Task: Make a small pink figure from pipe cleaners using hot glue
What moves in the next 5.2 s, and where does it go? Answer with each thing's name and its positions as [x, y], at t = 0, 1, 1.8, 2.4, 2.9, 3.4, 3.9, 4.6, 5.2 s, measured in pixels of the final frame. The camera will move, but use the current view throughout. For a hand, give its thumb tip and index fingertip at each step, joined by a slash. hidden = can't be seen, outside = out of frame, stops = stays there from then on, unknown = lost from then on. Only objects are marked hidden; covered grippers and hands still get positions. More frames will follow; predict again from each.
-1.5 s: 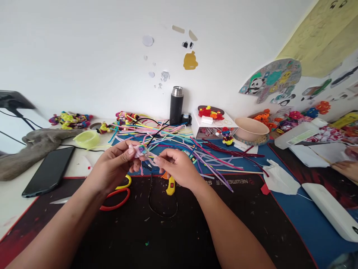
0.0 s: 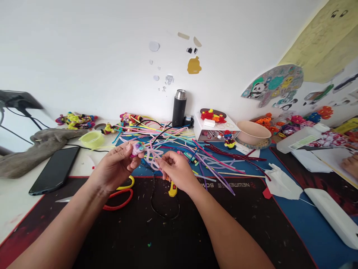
pink pipe cleaner figure: [139, 150] [146, 152] [153, 160] [156, 165] [156, 165] [154, 161] [145, 151] [145, 151] [147, 153]
left hand: [136, 147]/[136, 150] [144, 148]/[142, 152] [155, 159]/[152, 157] [160, 166]/[156, 165] [161, 168]/[160, 163] [160, 163]/[158, 160] [144, 148]/[145, 147] [144, 145]/[141, 150] [152, 149]/[149, 149]
right hand: [153, 160]/[161, 165] [154, 162]/[154, 167] [157, 163]/[157, 168] [160, 158]/[158, 162] [160, 155]/[159, 162] [159, 154]/[163, 167] [159, 156]/[160, 166] [156, 154]/[157, 165] [153, 163]/[152, 171]

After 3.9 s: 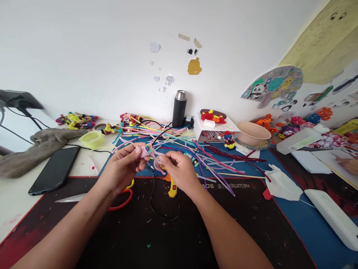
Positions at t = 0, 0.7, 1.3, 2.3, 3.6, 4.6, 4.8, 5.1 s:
pink pipe cleaner figure: [145, 152] [145, 151] [148, 153] [158, 161] stops
left hand: [144, 148]/[146, 148] [144, 146]/[142, 150] [153, 150]/[150, 149] [162, 166]/[161, 166] [166, 167]/[159, 166] [162, 164]/[158, 165] [163, 168]/[159, 167] [168, 172]/[160, 167]
right hand: [159, 156]/[161, 166] [157, 155]/[157, 166] [154, 163]/[152, 171] [160, 156]/[155, 164] [158, 158]/[160, 159] [157, 161]/[158, 164] stops

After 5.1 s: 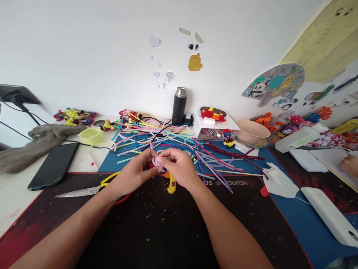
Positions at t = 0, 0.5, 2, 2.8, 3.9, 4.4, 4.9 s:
pink pipe cleaner figure: [157, 161] [158, 161] [160, 156] [156, 157] [156, 158] [151, 157] [147, 152]
left hand: [167, 168]/[160, 164] [163, 166]/[158, 159] [159, 165]/[164, 160] [160, 162]/[155, 157] [160, 163]/[154, 157] [158, 167]/[153, 157] [156, 161]/[148, 150]
right hand: [157, 158]/[158, 160] [158, 157]/[161, 159] [161, 157]/[162, 156] [166, 148]/[160, 152] [164, 146]/[164, 151] [154, 154]/[158, 161] [159, 150]/[162, 159]

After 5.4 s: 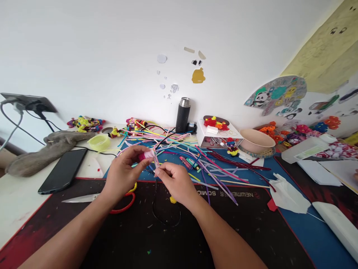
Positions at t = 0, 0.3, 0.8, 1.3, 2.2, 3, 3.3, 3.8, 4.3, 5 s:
pink pipe cleaner figure: [150, 155] [151, 155] [155, 161] [155, 162] [157, 167] [155, 164] [153, 162] [154, 162] [150, 158] [151, 159]
left hand: [154, 160]/[148, 153] [152, 157]/[148, 155] [154, 161]/[153, 161] [155, 165]/[155, 162] [161, 170]/[157, 166] [157, 167]/[154, 162] [158, 165]/[152, 159] [152, 165]/[153, 162] [156, 161]/[148, 156] [156, 159]/[149, 157]
right hand: [156, 169]/[155, 176] [153, 174]/[156, 185] [156, 170]/[156, 178] [156, 167]/[158, 182] [158, 163]/[160, 165] [159, 162]/[161, 163] [162, 160]/[162, 166] [163, 156]/[163, 169] [167, 156]/[172, 162] [166, 158]/[169, 163]

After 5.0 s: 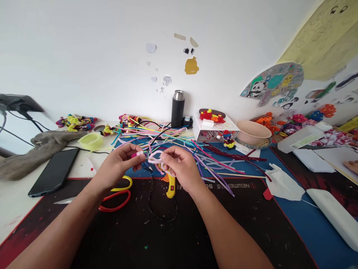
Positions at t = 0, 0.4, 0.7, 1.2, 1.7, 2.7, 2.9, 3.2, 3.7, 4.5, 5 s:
pink pipe cleaner figure: [143, 155] [134, 154] [142, 158] [141, 158] [136, 154] [124, 142] [105, 135] [127, 140] [144, 154] [119, 140] hidden
left hand: [149, 155]/[142, 153] [136, 149]/[131, 157] [143, 153]/[137, 159] [145, 152]/[137, 163] [140, 148]/[136, 156] [126, 140]/[125, 138] [115, 134]/[104, 130] [134, 143]/[125, 138] [143, 153]/[147, 146] [125, 140]/[121, 136] unknown
right hand: [159, 153]/[163, 159] [169, 148]/[171, 153] [170, 147]/[173, 154] [174, 144]/[175, 153] [171, 146]/[174, 156] [161, 158]/[162, 167] [164, 150]/[167, 161] [161, 150]/[161, 155] [166, 145]/[164, 155] [173, 140]/[168, 147] [166, 147]/[160, 151]

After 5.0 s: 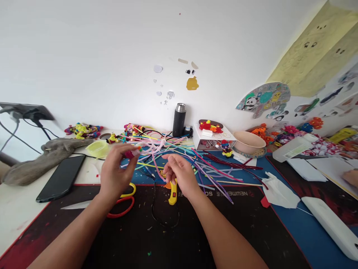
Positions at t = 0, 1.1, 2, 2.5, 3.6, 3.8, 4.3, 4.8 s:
pink pipe cleaner figure: hidden [163, 193] [157, 163] [157, 168] [115, 143] [113, 143] [130, 151] [145, 160]
right hand: [170, 155]/[163, 158] [168, 157]/[164, 163] [169, 154]/[167, 157] [174, 152]/[172, 163] [151, 175]/[146, 166] [163, 160]/[159, 159] [174, 153]/[170, 155] [150, 174]/[151, 179]

